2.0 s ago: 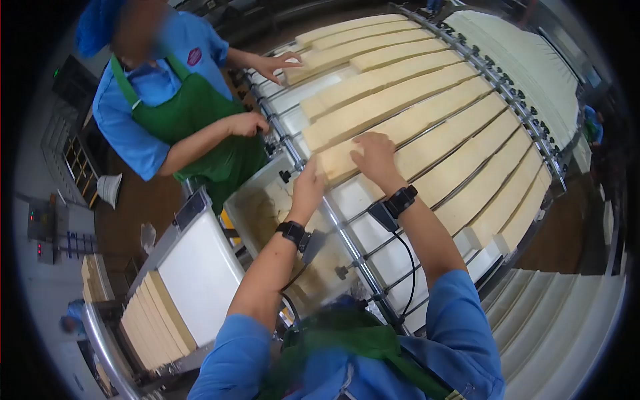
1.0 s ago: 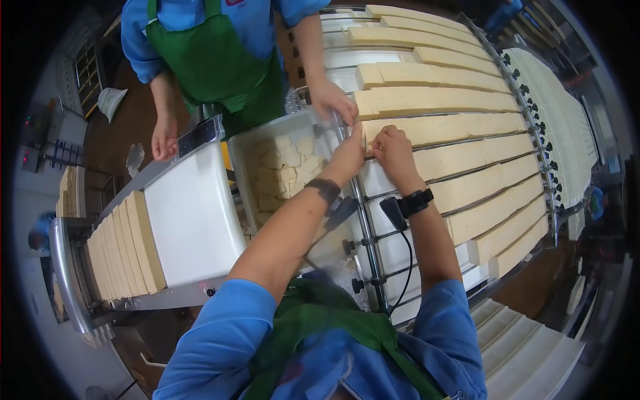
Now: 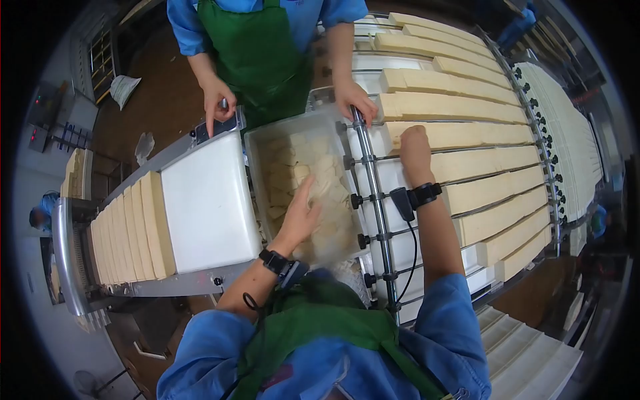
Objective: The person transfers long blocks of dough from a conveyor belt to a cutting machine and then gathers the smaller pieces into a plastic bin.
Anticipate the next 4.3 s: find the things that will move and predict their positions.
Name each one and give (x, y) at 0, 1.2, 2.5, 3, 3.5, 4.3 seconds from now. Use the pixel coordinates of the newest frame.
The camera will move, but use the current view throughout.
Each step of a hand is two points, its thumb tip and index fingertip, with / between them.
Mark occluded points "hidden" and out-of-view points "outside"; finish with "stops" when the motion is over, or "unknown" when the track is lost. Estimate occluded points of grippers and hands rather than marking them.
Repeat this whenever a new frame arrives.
long dough block: (143, 228) (143, 228) (122, 238) (132, 229) (183, 237) (450, 340)
left hand: (317, 200)/(310, 175) outside (161, 261)/(147, 263) (172, 259)/(157, 250) (212, 251)/(195, 226) (384, 360)/(384, 351)
right hand: (402, 139)/(405, 138) (370, 151)/(374, 154) (139, 200)/(140, 181) (170, 181)/(183, 154) (297, 181)/(332, 172) (478, 280)/(481, 281)

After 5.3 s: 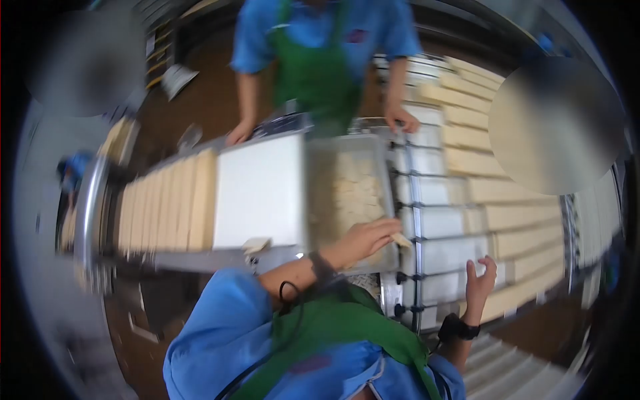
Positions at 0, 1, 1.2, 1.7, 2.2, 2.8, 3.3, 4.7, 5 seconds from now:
long dough block: (185, 203) (205, 197) (207, 196) (216, 201) (255, 196) (320, 197) (444, 290) hidden hidden
long dough block: (145, 205) (145, 205) (145, 205) (145, 205) (145, 205) (145, 205) (145, 205) (145, 205) (182, 197)
left hand: (391, 239)/(399, 229) (194, 231)/(180, 232) (193, 230)/(178, 231) (198, 231)/(181, 231) (226, 227)/(212, 213) (269, 226)/(257, 197) (390, 307)/(410, 305) (201, 231)/(190, 228) (194, 232)/(177, 232)
right hand: (471, 264)/(480, 261) (202, 213)/(206, 210) (201, 192)/(203, 180) (190, 174)/(199, 157) (246, 159)/(263, 144) (354, 179)/(386, 177) (488, 273)/(494, 278) (308, 204)/(314, 209) (224, 200)/(222, 193)

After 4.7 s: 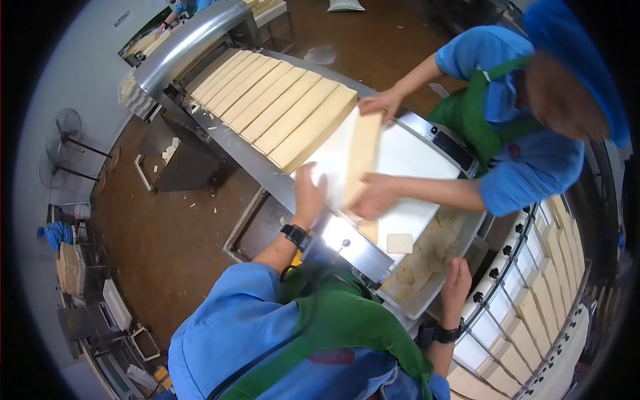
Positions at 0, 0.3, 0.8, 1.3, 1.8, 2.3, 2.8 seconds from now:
long dough block: (318, 130) (321, 121) (317, 118) (345, 144) (445, 242) (471, 354) (481, 364)
left hand: (324, 176)/(314, 164) (301, 160)/(280, 143) (303, 159)/(283, 141) (319, 176)/(311, 152) (389, 232)/(405, 203) (442, 346)/(465, 338) (454, 351)/(471, 352)
right hand: (453, 259)/(450, 264) (383, 180)/(386, 170) (333, 100)/(350, 89) (376, 126)/(406, 125) (471, 248)/(485, 267) (488, 362)/(482, 365) (491, 367)/(490, 371)

